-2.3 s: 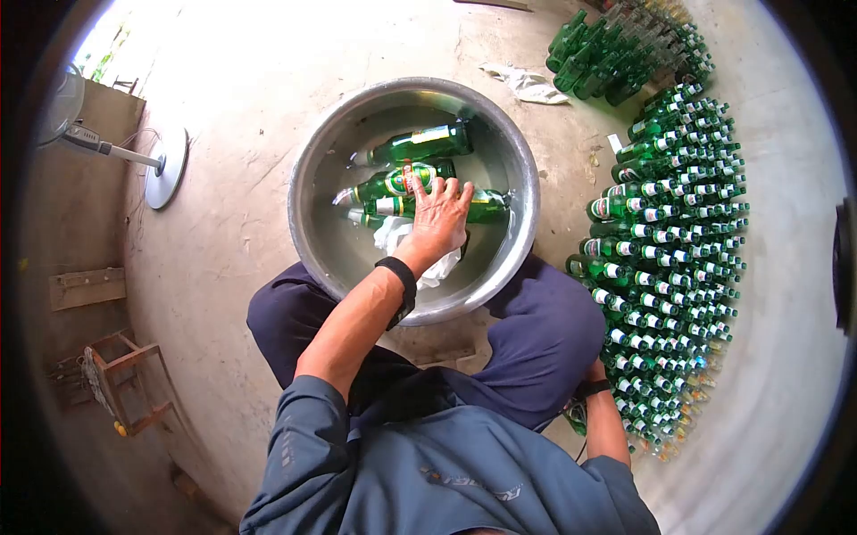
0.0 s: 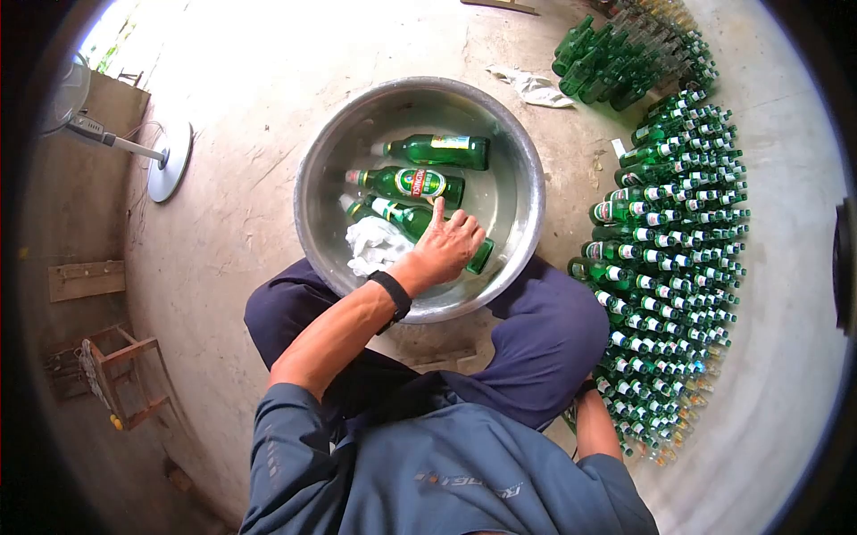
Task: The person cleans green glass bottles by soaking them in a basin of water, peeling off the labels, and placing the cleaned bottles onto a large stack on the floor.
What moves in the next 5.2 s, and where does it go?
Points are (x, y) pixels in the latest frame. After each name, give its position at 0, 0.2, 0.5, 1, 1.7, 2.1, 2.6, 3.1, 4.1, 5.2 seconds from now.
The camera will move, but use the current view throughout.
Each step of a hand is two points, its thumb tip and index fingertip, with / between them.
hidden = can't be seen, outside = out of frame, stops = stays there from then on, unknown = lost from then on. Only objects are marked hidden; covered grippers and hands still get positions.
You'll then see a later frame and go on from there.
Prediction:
green glass bottle: (431, 229) (441, 229) (411, 176) (312, 144) (266, 162) (252, 172) (249, 173) (248, 172) (259, 166) (283, 161)
green glass bottle: hidden hidden hidden (572, 425) (592, 268) (595, 225) (470, 129) (422, 128) (449, 149) (455, 155)
left hand: (455, 251)/(471, 234) (445, 247)/(465, 217) (422, 206)/(413, 152) (334, 157)/(309, 121) (251, 153)/(249, 142) (231, 163)/(231, 154) (235, 162)/(231, 155) (234, 164)/(230, 156) (238, 159)/(242, 151) (260, 151)/(261, 144)

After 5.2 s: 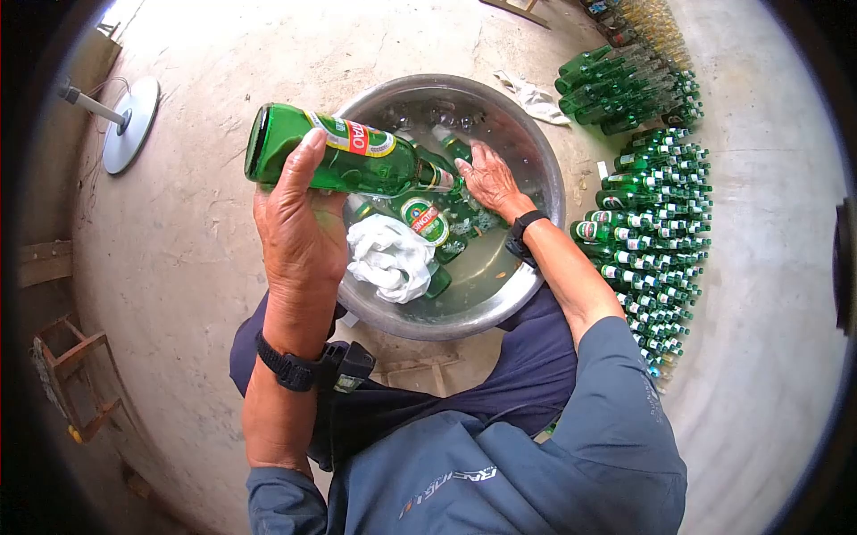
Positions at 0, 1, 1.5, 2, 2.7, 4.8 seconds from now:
green glass bottle: (343, 155) (348, 157) (343, 153) (355, 156) (343, 153) (320, 157)
green glass bottle: (477, 166) (474, 169) (479, 176) (474, 169) (471, 168) (448, 152)
green glass bottle: (463, 205) (463, 205) (463, 205) (463, 205) (463, 205) (453, 191)
left hand: (314, 135)/(308, 124) (320, 137)/(318, 126) (314, 132)/(314, 122) (328, 136)/(328, 125) (339, 135)/(318, 119) (274, 142)/(281, 127)
right hand: (457, 162)/(474, 139) (463, 166)/(472, 139) (473, 159)/(484, 144) (478, 144)/(481, 155) (460, 176)/(477, 143) (392, 184)/(414, 125)

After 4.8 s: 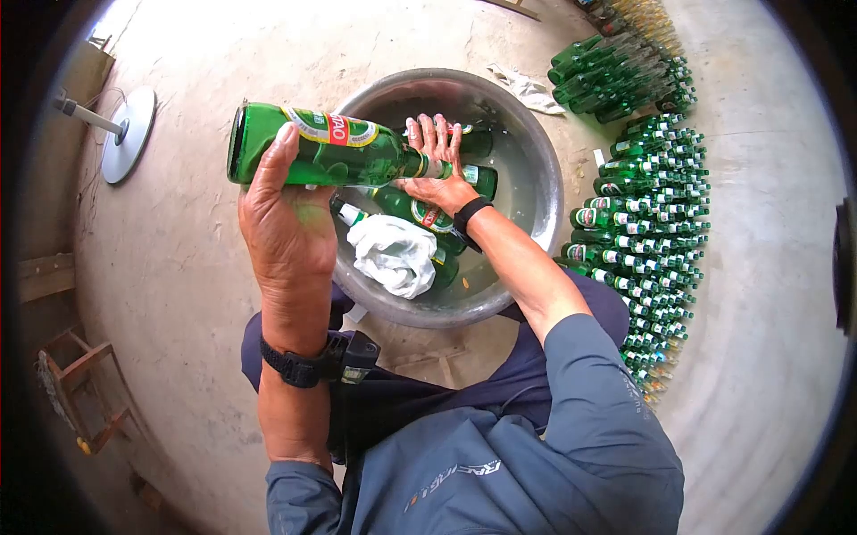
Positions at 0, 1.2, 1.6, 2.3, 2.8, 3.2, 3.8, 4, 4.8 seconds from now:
green glass bottle: (328, 148) (334, 153) (335, 154) (336, 154) (333, 154) (340, 152) (343, 154) (343, 155) (357, 157)
green glass bottle: (449, 142) (428, 133) (421, 130) (436, 136) (442, 142) (443, 142) (435, 140) (431, 139) (439, 138)
green glass bottle: (408, 249) (441, 251) (447, 248) stops
crumpled white cloth: (394, 254) (418, 271) (438, 262) stops
left hand: (284, 136)/(289, 122) (292, 136)/(298, 123) (292, 138)/(298, 122) (297, 135)/(302, 122) (288, 137)/(292, 125) (292, 134)/(298, 124) (295, 135)/(300, 123) (293, 137)/(301, 124) (291, 136)/(307, 120)
right hand: (394, 178)/(413, 119) (391, 259)/(368, 242) (382, 173)/(369, 153) (401, 164)/(399, 133) (403, 163)/(417, 134) (407, 163)/(414, 128) (412, 161)/(414, 120) (413, 161)/(416, 118) (437, 154)/(437, 120)

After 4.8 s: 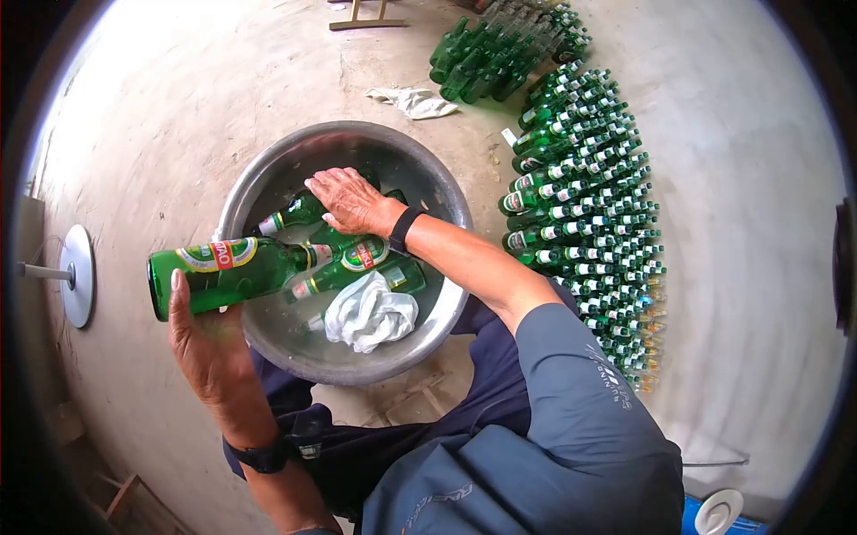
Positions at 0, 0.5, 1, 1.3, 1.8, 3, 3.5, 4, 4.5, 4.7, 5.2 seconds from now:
green glass bottle: (233, 272) (234, 263) (268, 248) (339, 286) (369, 296) (381, 298) (383, 286) (382, 298) (382, 292) stops
left hand: (172, 282)/(183, 256) (173, 278)/(188, 254) (164, 302)/(206, 251) (257, 357)/(289, 303) (386, 362)/(356, 308) (411, 345)/(378, 304) (416, 342)/(366, 307) (388, 325)/(376, 297) (362, 305)/(384, 297) (358, 302)/(381, 312) (358, 304)/(375, 300)
right hand: (327, 214)/(312, 183) (295, 201)/(309, 229) (350, 159)/(369, 189) (381, 152)/(390, 170) (349, 179)/(353, 187) (367, 238)/(347, 239) (370, 223)/(359, 234) (369, 215)/(354, 235) (365, 221)/(358, 231) (359, 226)/(356, 231) (370, 214)/(360, 230)

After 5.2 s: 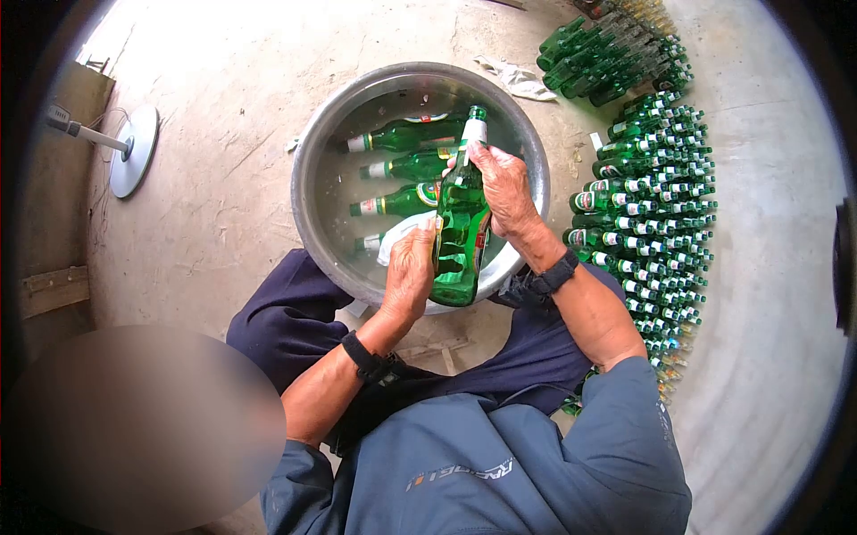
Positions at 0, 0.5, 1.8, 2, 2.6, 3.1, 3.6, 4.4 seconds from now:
green glass bottle: (462, 218) (448, 211) (463, 218) (453, 224) (436, 216) (420, 206) (401, 200) (403, 196)
yellow and white paper label: hidden hidden (451, 225) (443, 246) (438, 248) (443, 231) (437, 216) (441, 221)
left hand: (431, 224)/(446, 229) (438, 222)/(445, 220) (409, 213)/(438, 215) (410, 199)/(454, 204) (396, 195)/(443, 195) (397, 195)/(425, 182) (393, 194)/(411, 179) (395, 194)/(405, 178)
right hand: (472, 144)/(456, 157) (452, 148)/(444, 162) (486, 137)/(452, 148) (470, 143)/(433, 152) (427, 177)/(437, 157) (406, 244)/(442, 169) (419, 216)/(435, 182) (428, 212)/(443, 207)

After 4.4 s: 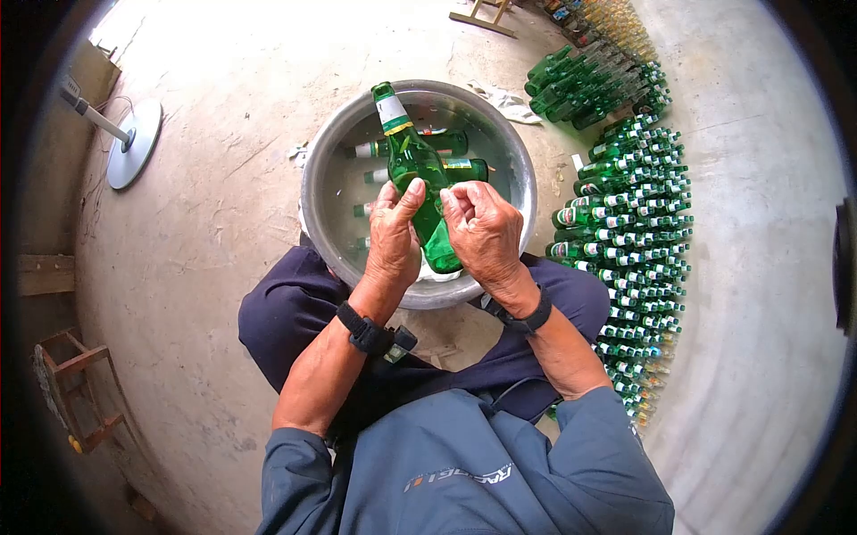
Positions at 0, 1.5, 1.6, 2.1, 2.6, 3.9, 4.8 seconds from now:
green glass bottle: (420, 185) (379, 193) (376, 191) (340, 176) (348, 177) (422, 202) (433, 222)
yellow and white paper label: (453, 207) (414, 120) (377, 105) (310, 107) (297, 122) hidden hidden
left hand: (416, 181)/(422, 171) (353, 179)/(395, 167) (355, 185)/(397, 174) (329, 175)/(361, 163) (337, 175)/(366, 165) (396, 171)/(442, 181) (415, 182)/(448, 188)
right hand: (443, 199)/(455, 195) (424, 108)/(422, 117) (380, 96)/(381, 105) (316, 104)/(317, 107) (308, 104)/(318, 101) (454, 168)/(454, 163) (669, 311)/(676, 304)

